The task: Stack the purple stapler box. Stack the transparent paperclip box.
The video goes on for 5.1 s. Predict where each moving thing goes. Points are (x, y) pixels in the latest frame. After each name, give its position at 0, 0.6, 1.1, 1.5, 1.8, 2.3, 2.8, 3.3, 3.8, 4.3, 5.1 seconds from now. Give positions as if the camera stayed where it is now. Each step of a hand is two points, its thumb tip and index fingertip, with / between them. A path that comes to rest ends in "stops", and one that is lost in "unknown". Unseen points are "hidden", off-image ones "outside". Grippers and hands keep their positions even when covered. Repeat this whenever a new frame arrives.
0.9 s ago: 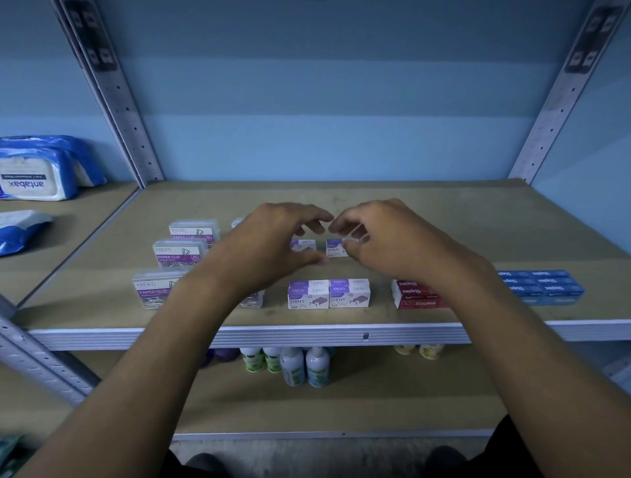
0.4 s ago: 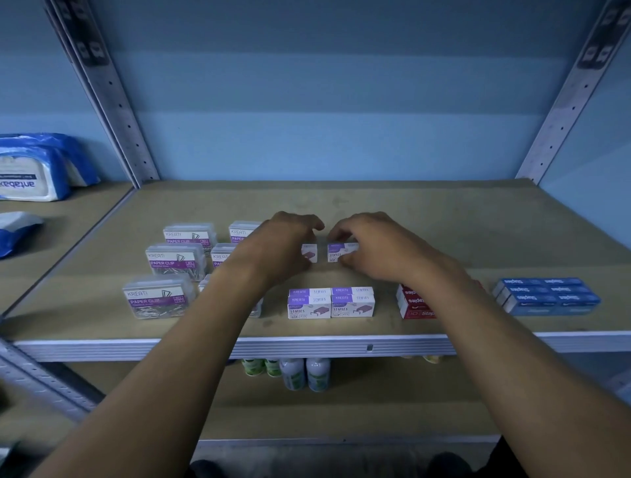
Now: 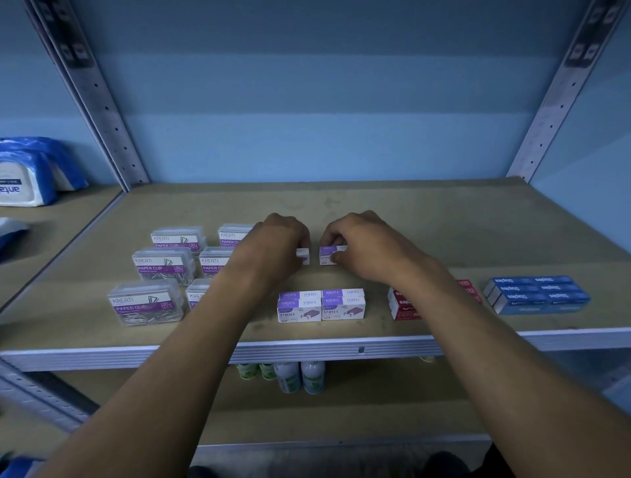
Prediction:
purple and white staple box: (302, 256) (309, 273) (310, 286) (308, 289) (308, 288) (311, 287) (305, 288) stops
purple and white staple box: (332, 255) (338, 272) (334, 285) (341, 289) (338, 288) (337, 289) hidden hidden hidden hidden hidden
transparent paperclip box: (164, 266) (164, 266) (164, 266) (164, 266) (164, 266) (164, 266) (165, 266) (165, 266) (166, 266) (160, 285) (155, 282)
transparent paperclip box: (217, 261) (217, 261) (217, 261) (217, 261) (217, 261) (217, 261) (217, 261) (213, 264) (214, 263) (212, 279) (211, 279)
transparent paperclip box: (200, 293) (200, 293) (200, 293) (200, 293) (200, 293) (200, 293) (200, 293) (200, 293) (200, 293) (200, 293) (207, 305)
left hand: (300, 257)/(306, 252) (311, 276)/(322, 267) (306, 279)/(320, 277) (336, 314)/(328, 280) (316, 323)/(320, 284) (316, 316)/(322, 281) (216, 254)/(224, 226) (160, 268)/(169, 242) (159, 262)/(169, 243) (143, 276)/(158, 263) (158, 312)/(172, 262)
right hand: (334, 253)/(322, 249) (341, 268)/(325, 265) (343, 276)/(323, 280) (326, 317)/(321, 283) (335, 322)/(325, 290) (329, 317)/(321, 286) (275, 257)/(258, 228) (225, 266)/(215, 237) (226, 263)/(210, 242) (225, 269)/(208, 257) (208, 318)/(199, 260)

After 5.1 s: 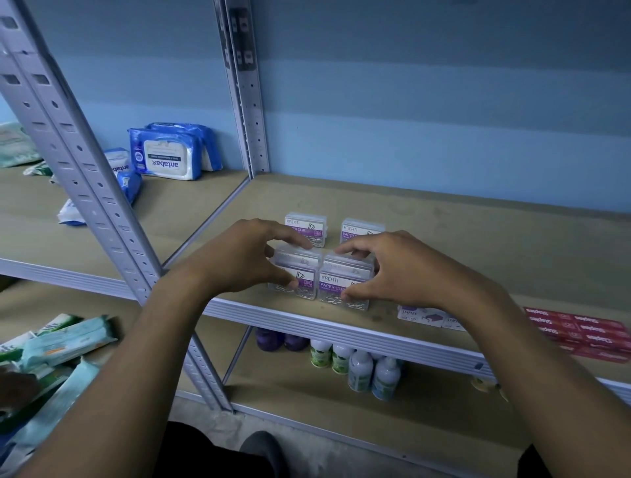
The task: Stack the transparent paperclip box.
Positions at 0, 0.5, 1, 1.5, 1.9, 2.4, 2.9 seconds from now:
transparent paperclip box: (306, 230) (306, 230) (306, 230) (309, 228) (304, 235) (305, 249) (304, 247)
transparent paperclip box: (362, 233) (362, 233) (362, 233) (359, 233) (356, 240) (350, 253) (348, 253)
left hand: (296, 284)/(312, 244) (310, 261)/(312, 228) (307, 224)/(312, 197) (305, 220)/(320, 209) (297, 226)/(317, 215) (298, 238)/(319, 236) (302, 286)/(320, 237)
right hand: (339, 298)/(332, 247) (335, 264)/(339, 226) (355, 233)/(351, 205) (364, 230)/(355, 211) (361, 233)/(348, 214) (358, 243)/(343, 238) (338, 305)/(339, 236)

